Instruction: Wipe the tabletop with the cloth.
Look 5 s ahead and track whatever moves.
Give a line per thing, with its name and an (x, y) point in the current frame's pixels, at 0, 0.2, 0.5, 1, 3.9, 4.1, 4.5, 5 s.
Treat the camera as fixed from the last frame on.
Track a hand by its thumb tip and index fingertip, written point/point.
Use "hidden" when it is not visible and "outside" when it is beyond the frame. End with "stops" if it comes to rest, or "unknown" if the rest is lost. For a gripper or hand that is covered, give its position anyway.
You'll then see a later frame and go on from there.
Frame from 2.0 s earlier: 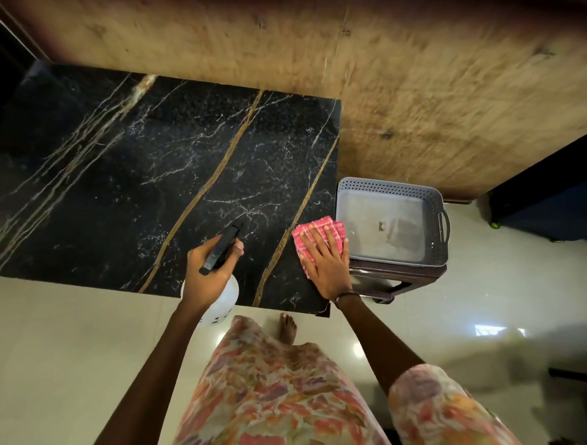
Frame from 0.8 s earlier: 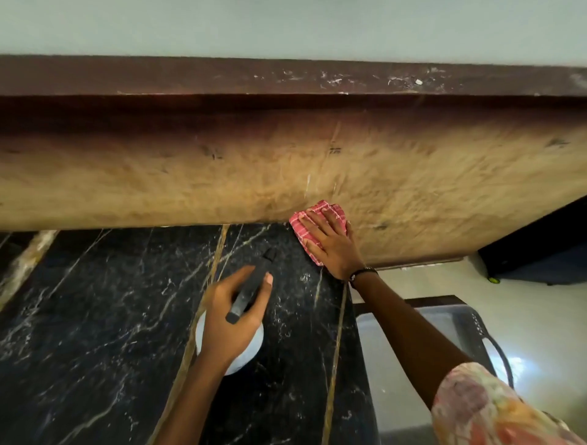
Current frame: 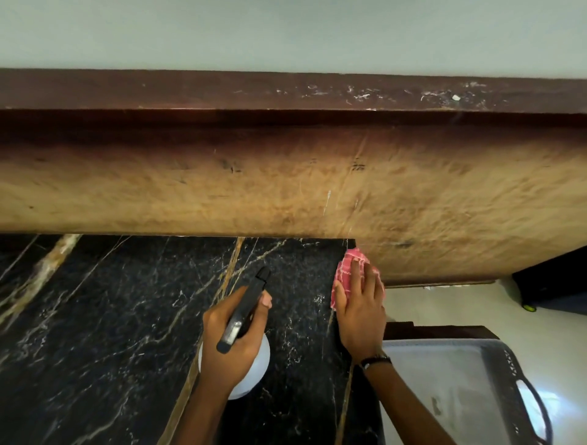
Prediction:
white spray bottle with black trigger: (238, 349) (238, 347) (239, 351) (134, 379) hidden outside outside hidden
pink checked cloth: (356, 278) (352, 258) (348, 245) (255, 248) outside outside outside outside
left hand: (269, 295)/(270, 301) (266, 297)/(269, 304) (268, 297)/(269, 308) (163, 310)/(173, 317) unknown
right hand: (339, 281)/(357, 263) (325, 267)/(330, 245) (322, 239)/(329, 230) (226, 248)/(236, 235) outside outside outside outside

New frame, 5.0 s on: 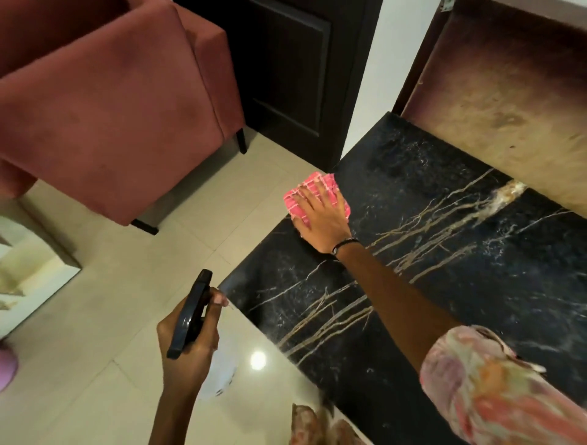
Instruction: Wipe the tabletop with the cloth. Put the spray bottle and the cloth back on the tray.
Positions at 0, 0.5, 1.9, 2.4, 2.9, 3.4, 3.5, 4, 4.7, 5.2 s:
white spray bottle with black trigger: (204, 349) (151, 409) (187, 398) outside outside outside outside (252, 312) (288, 269) (281, 290)
pink checked cloth: (316, 198) (262, 290) (277, 308) outside outside outside outside (342, 291) (348, 315) (342, 324)
left hand: (217, 299)/(224, 304) (174, 341)/(178, 354) (228, 351)/(229, 351) outside outside outside outside/(379, 442) (288, 261)/(289, 262) (325, 231)/(324, 231) (310, 274)/(298, 242)
right hand: (295, 215)/(296, 194) (246, 322)/(240, 292) (270, 350)/(249, 320) outside outside outside outside/(512, 443) (309, 300)/(323, 276) (304, 322)/(328, 302) (276, 312)/(314, 267)

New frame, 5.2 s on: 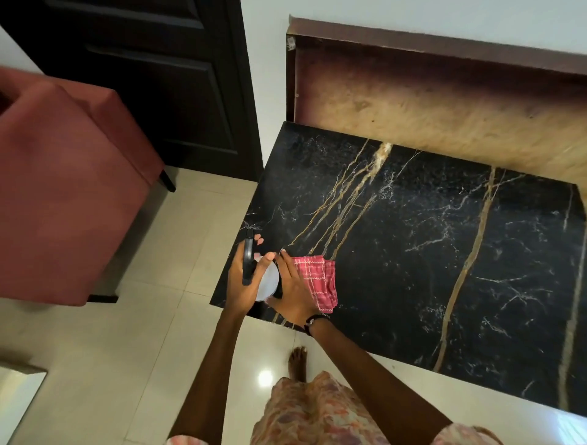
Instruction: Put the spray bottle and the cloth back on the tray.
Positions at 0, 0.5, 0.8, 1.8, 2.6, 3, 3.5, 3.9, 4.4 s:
white spray bottle with black trigger: (260, 274) (255, 277) (314, 273) outside outside outside outside stops
left hand: (273, 254)/(257, 239) (269, 276)/(255, 267) (328, 277)/(308, 258) outside outside outside outside (580, 290)/(585, 285) (341, 282)/(333, 277)
right hand: (263, 295)/(276, 253) (244, 297)/(255, 262) (301, 290)/(316, 252) outside outside outside outside outside (384, 287)/(374, 275)

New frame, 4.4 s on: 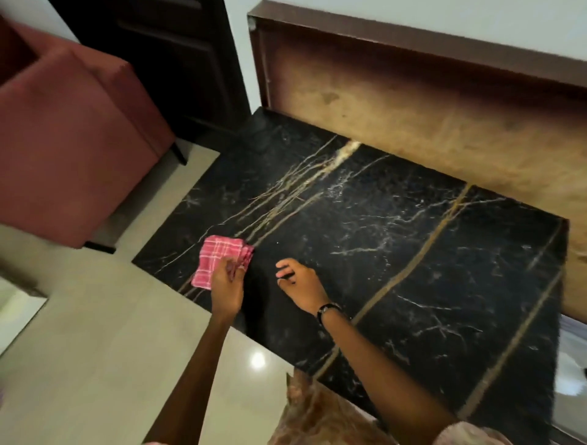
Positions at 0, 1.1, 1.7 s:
pink checked cloth: (222, 261) (294, 302) (580, 390)
left hand: (240, 267)/(238, 261) (301, 300)/(296, 293) outside/(586, 378)
right hand: (282, 282)/(277, 268) (308, 306)/(311, 297) outside

